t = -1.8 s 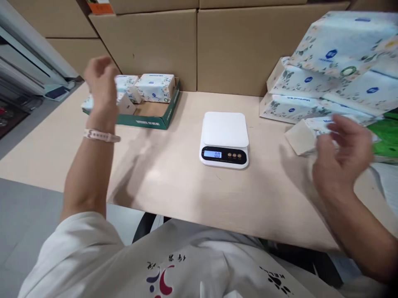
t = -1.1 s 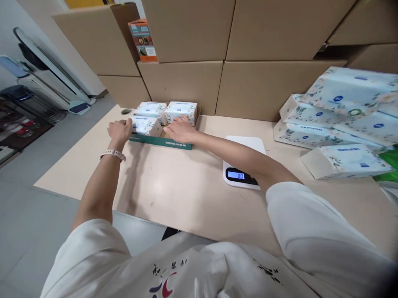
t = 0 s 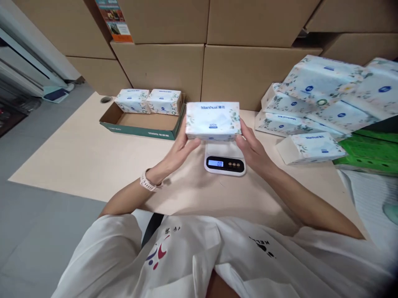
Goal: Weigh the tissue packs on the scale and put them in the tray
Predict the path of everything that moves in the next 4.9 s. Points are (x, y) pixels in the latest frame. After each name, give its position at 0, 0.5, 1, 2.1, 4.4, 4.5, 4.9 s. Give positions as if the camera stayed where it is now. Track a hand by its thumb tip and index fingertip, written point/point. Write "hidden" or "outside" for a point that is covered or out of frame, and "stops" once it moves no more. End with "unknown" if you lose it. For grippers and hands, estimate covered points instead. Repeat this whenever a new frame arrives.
white floral tissue pack: (213, 120) (342, 135) stops
left hand: (203, 138)/(196, 110) (207, 140)/(199, 128) (187, 134)/(195, 134) (189, 134)/(199, 138) (158, 90)/(155, 93) unknown
right hand: (234, 134)/(231, 116) (262, 142)/(251, 136) (270, 143)/(255, 141) (264, 146)/(250, 142) unknown

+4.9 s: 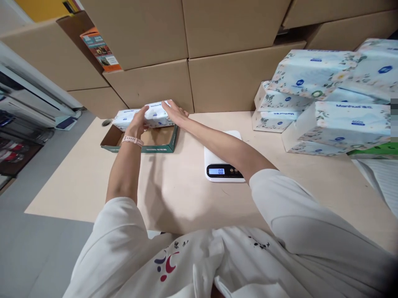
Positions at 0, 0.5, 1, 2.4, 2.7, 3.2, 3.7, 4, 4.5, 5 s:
white floral tissue pack: (158, 114) (206, 116) (224, 137) (224, 137) (224, 137) (224, 137) (224, 137) (224, 137) (245, 134) (292, 157)
right hand: (151, 96)/(162, 102) (235, 112)/(220, 105) (270, 139)/(257, 136) (271, 144)/(257, 150) (266, 146)/(257, 151) (260, 150)/(257, 151) (260, 151)/(257, 151) (260, 149)/(257, 146) (262, 151)/(265, 130) (286, 194)/(312, 177)

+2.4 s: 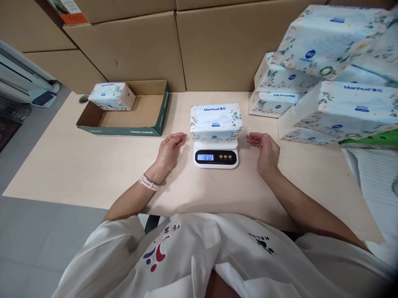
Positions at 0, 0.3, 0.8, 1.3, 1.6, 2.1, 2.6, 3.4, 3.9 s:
white floral tissue pack: (216, 121) (216, 121) (216, 121) (216, 121) (216, 121) (237, 118) (283, 145) (287, 144) (287, 144)
white floral tissue pack: (112, 96) (112, 96) (112, 96) (112, 96) (112, 96) (112, 96) (112, 96) (109, 97) (133, 109)
left hand: (181, 137)/(182, 135) (182, 138)/(182, 135) (181, 138)/(182, 135) (182, 138)/(182, 135) (178, 131)/(182, 129) (222, 102)/(233, 103) (277, 110)/(272, 99) (114, 91)/(105, 91) (135, 100)/(133, 104)
right hand: (264, 130)/(249, 136) (259, 132)/(249, 137) (252, 136)/(249, 137) (251, 137)/(248, 137) (251, 135)/(250, 131) (254, 138)/(260, 114) (271, 182)/(299, 166) (139, 131)/(140, 128) (141, 101)/(148, 94)

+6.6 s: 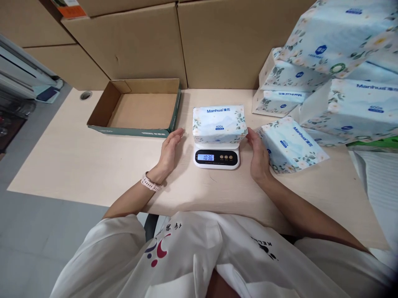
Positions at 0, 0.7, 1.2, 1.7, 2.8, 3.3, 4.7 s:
white floral tissue pack: (220, 124) (220, 124) (220, 124) (220, 124) (244, 153) (305, 203) (292, 208)
left hand: (180, 136)/(183, 130) (183, 135)/(190, 130) (183, 135)/(190, 131) (184, 135)/(191, 131) (219, 176)/(213, 135) (282, 195)/(274, 164) (183, 142)/(179, 129)
right hand: (256, 137)/(245, 128) (255, 138)/(241, 131) (254, 138)/(241, 132) (254, 138)/(242, 131) (273, 165)/(277, 137) (340, 213)/(331, 196) (248, 178)/(237, 140)

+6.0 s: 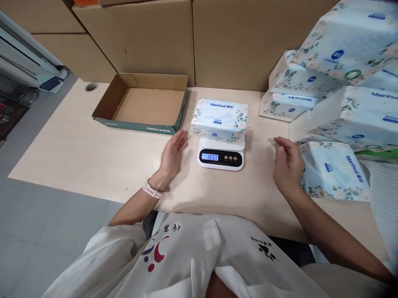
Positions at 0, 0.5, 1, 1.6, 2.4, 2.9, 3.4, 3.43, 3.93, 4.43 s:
white floral tissue pack: (220, 119) (220, 119) (226, 120) (226, 120) (219, 111) (148, 105) (137, 97) (132, 93) (120, 83) (129, 85)
left hand: (177, 135)/(185, 130) (184, 132)/(199, 129) (174, 130)/(189, 131) (174, 132)/(186, 134) (203, 113)/(205, 92) (149, 100)/(137, 88) (150, 108)/(157, 98) (148, 105)/(155, 98) (170, 84)/(164, 77) (323, 145)/(315, 140)
right hand: (277, 146)/(274, 139) (276, 142)/(272, 140) (276, 142)/(272, 140) (274, 143)/(269, 142) (234, 112)/(229, 106) (161, 114)/(168, 113) (163, 128)/(172, 129) (163, 128)/(172, 130) (166, 136)/(166, 121) outside

